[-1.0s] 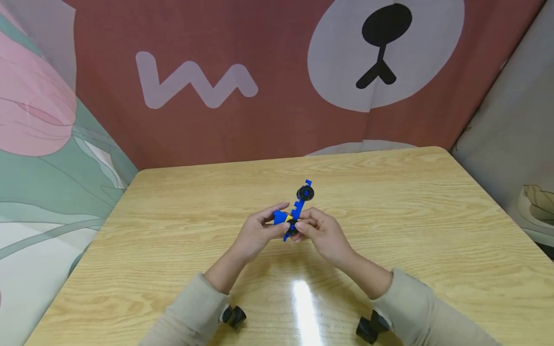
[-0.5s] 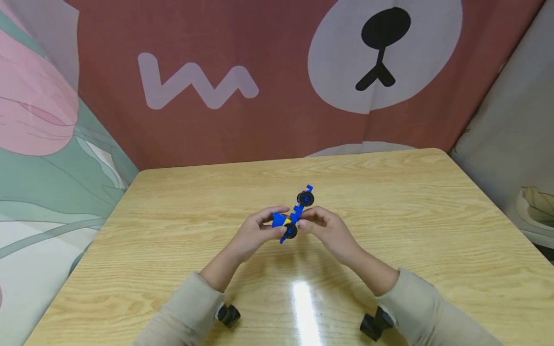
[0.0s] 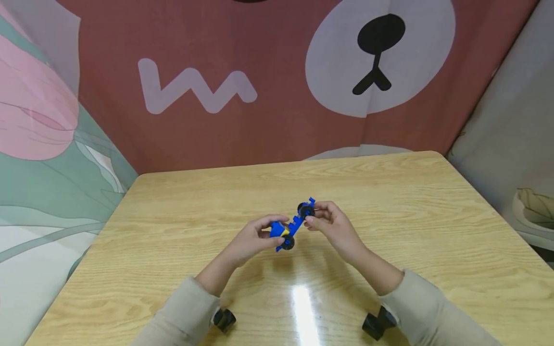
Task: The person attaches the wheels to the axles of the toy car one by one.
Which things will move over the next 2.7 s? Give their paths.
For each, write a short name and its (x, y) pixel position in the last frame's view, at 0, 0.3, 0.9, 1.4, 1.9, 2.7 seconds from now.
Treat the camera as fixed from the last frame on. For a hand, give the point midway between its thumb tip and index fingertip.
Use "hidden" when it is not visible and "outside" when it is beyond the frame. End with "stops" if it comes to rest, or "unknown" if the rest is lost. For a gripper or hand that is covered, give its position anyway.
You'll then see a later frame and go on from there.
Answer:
blue toy car with black wheels: (293, 226) (294, 229) (293, 233) (291, 234) (293, 235) (296, 239)
right hand: (311, 213) (314, 212) (316, 222) (316, 224) (319, 229) (323, 236)

